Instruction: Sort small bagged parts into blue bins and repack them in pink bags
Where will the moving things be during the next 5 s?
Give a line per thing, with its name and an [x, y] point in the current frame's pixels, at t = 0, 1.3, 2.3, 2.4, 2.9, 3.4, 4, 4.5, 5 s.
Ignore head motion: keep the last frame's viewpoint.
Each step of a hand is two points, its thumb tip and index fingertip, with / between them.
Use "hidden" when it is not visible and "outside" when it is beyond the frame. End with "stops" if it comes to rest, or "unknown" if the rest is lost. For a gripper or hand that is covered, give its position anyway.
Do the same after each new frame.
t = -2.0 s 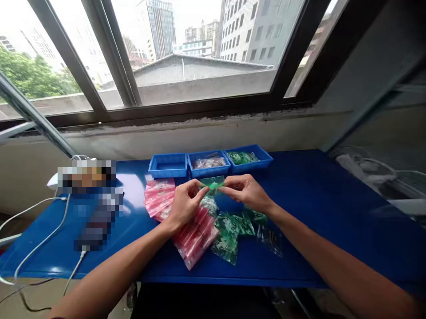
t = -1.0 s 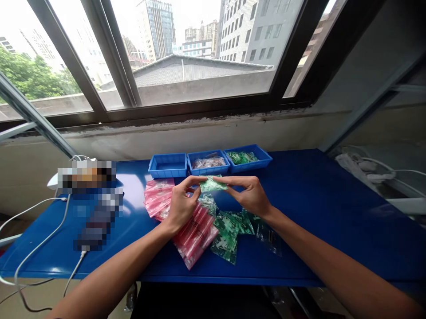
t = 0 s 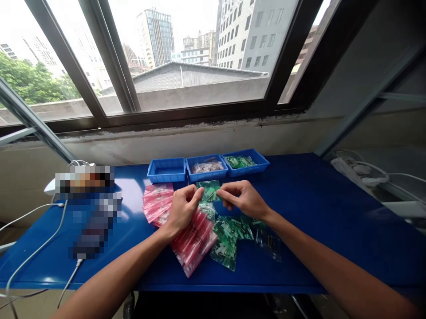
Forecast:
small bag of green circuit boards: [209, 191] [240, 161] hidden hidden hidden hidden hidden hidden hidden
small bag of green circuit boards: [252, 222] [253, 215] [212, 190] [212, 189] [213, 189] [212, 190] [212, 189] [216, 185] [244, 162]
left hand: [205, 187]/[197, 203] [207, 190]/[208, 204] [210, 191]/[207, 197] [210, 191]/[207, 198] [203, 191]/[205, 187] [209, 190]/[205, 197] [206, 191]/[206, 186] [208, 190]/[207, 194] [209, 192]/[210, 200]
right hand: [213, 195]/[220, 204] [246, 217]/[247, 203] [214, 192]/[216, 192] [213, 192]/[215, 193] [219, 191]/[211, 182] [214, 192]/[218, 198] [217, 191]/[211, 186] [220, 184]/[225, 189] [221, 205]/[224, 205]

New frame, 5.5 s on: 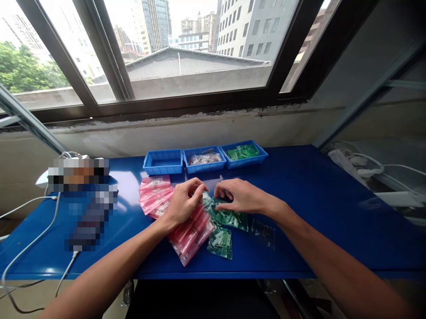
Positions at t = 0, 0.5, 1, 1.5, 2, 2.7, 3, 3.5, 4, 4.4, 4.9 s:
small bag of green circuit boards: [224, 215] [221, 196] [208, 185] [207, 184] [208, 181] [208, 184] [208, 180] [222, 159] [241, 153] hidden hidden
small bag of green circuit boards: [239, 222] [239, 222] [239, 222] [239, 222] [239, 222] [239, 222] [239, 222] [239, 222] [239, 222] [216, 187] [208, 182]
left hand: [206, 185]/[208, 194] [207, 185]/[208, 193] [206, 183]/[203, 187] [206, 183]/[202, 190] [200, 183]/[203, 180] [205, 181]/[201, 190] [200, 182]/[201, 179] [198, 176]/[200, 184] [203, 181]/[204, 190] [205, 181]/[205, 182] [203, 182]/[199, 190]
right hand: [216, 209]/[216, 199] [214, 196]/[216, 191] [211, 185]/[211, 183] [210, 185]/[212, 187] [217, 182]/[209, 175] [211, 182]/[215, 190] [215, 180]/[209, 173] [229, 160]/[229, 172] [229, 211]/[233, 207] [219, 185]/[226, 184] [212, 185]/[214, 187]

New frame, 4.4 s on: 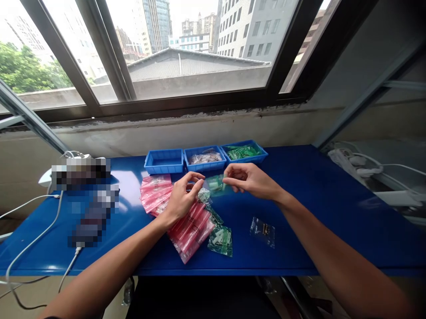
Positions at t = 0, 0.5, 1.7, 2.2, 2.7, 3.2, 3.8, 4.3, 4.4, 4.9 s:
small bag of green circuit boards: [216, 185] [209, 180] [208, 179] [209, 183] [209, 179] [211, 179] [227, 149] stops
small bag of green circuit boards: [220, 240] [220, 240] [220, 240] [220, 240] [220, 240] [220, 240] [220, 240] [221, 230] [218, 215] [208, 181]
left hand: [206, 180]/[206, 181] [203, 180]/[200, 189] [199, 180]/[200, 177] [207, 180]/[201, 190] [202, 179]/[204, 180] [201, 177]/[201, 185] [204, 181]/[205, 191] [204, 181]/[205, 191] [203, 181]/[204, 190] [205, 181]/[203, 182]
right hand: [219, 183]/[226, 183] [212, 183]/[215, 186] [216, 180]/[208, 170] [212, 180]/[222, 192] [213, 181]/[207, 177] [214, 179]/[223, 189] [218, 178]/[222, 183] [220, 229]/[229, 220] [218, 218]/[230, 211] [209, 189]/[219, 186]

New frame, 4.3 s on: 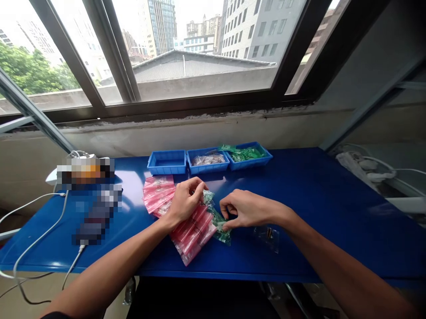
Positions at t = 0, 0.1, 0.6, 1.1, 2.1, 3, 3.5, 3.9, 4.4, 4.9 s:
small bag of green circuit boards: [223, 232] [221, 217] [210, 183] [210, 183] [211, 182] [212, 182] [231, 152] [242, 146] hidden hidden
small bag of green circuit boards: [208, 198] [208, 198] [208, 198] [208, 198] [208, 198] [208, 198] [208, 198] [206, 196] [210, 192] [209, 181]
left hand: [206, 183]/[208, 193] [206, 182]/[207, 191] [208, 182]/[206, 184] [209, 183]/[205, 187] [203, 182]/[207, 181] [207, 182]/[207, 182] [202, 176]/[203, 186] [201, 177]/[203, 187] [200, 176]/[201, 185] [206, 180]/[202, 186]
right hand: [223, 231]/[232, 222] [220, 220]/[233, 214] [212, 190]/[222, 188] [214, 185]/[216, 187] [219, 180]/[214, 176] [216, 182]/[213, 177] [235, 159]/[235, 164] [207, 196]/[207, 190] [212, 187]/[219, 188] [215, 182]/[221, 182]

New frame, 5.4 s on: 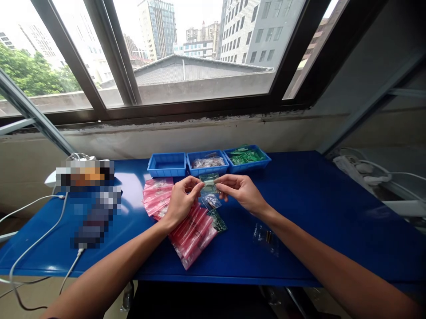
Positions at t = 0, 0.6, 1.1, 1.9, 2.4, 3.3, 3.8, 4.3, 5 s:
small bag of green circuit boards: [209, 185] [210, 185] [210, 183] [210, 186] [230, 158] [243, 159] stops
small clear bag of metal parts: [212, 202] [212, 202] [212, 202] [212, 202] [212, 202] [210, 201] [210, 200] [211, 191] [209, 190]
right hand: [213, 187]/[213, 186] [216, 186]/[209, 178] [213, 186]/[217, 196] [212, 189]/[208, 184] [230, 164]/[229, 170] [212, 206]/[209, 199] [214, 207]/[206, 197] [210, 194]/[211, 187] [212, 189]/[208, 190]

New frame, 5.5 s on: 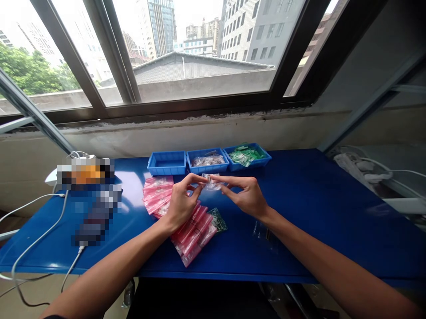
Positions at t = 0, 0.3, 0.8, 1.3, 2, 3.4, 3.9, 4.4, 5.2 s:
small clear bag of metal parts: [211, 183] [209, 186] [209, 189] [210, 187] [209, 157] hidden hidden hidden hidden
small bag of green circuit boards: [218, 221] [218, 221] [218, 221] [218, 221] [218, 221] [210, 186] [211, 182] stops
left hand: [205, 183]/[208, 183] [208, 184]/[208, 186] [209, 184]/[205, 191] [209, 184]/[207, 191] [205, 182]/[206, 193] [209, 183]/[205, 189] [204, 182]/[207, 180] stops
right hand: [217, 185]/[208, 177] [216, 185]/[209, 185] [214, 185]/[210, 190] [215, 185]/[212, 189] [220, 171]/[216, 174] [212, 187]/[217, 191] [218, 183]/[211, 175] [217, 184]/[212, 181] [218, 183]/[211, 175]

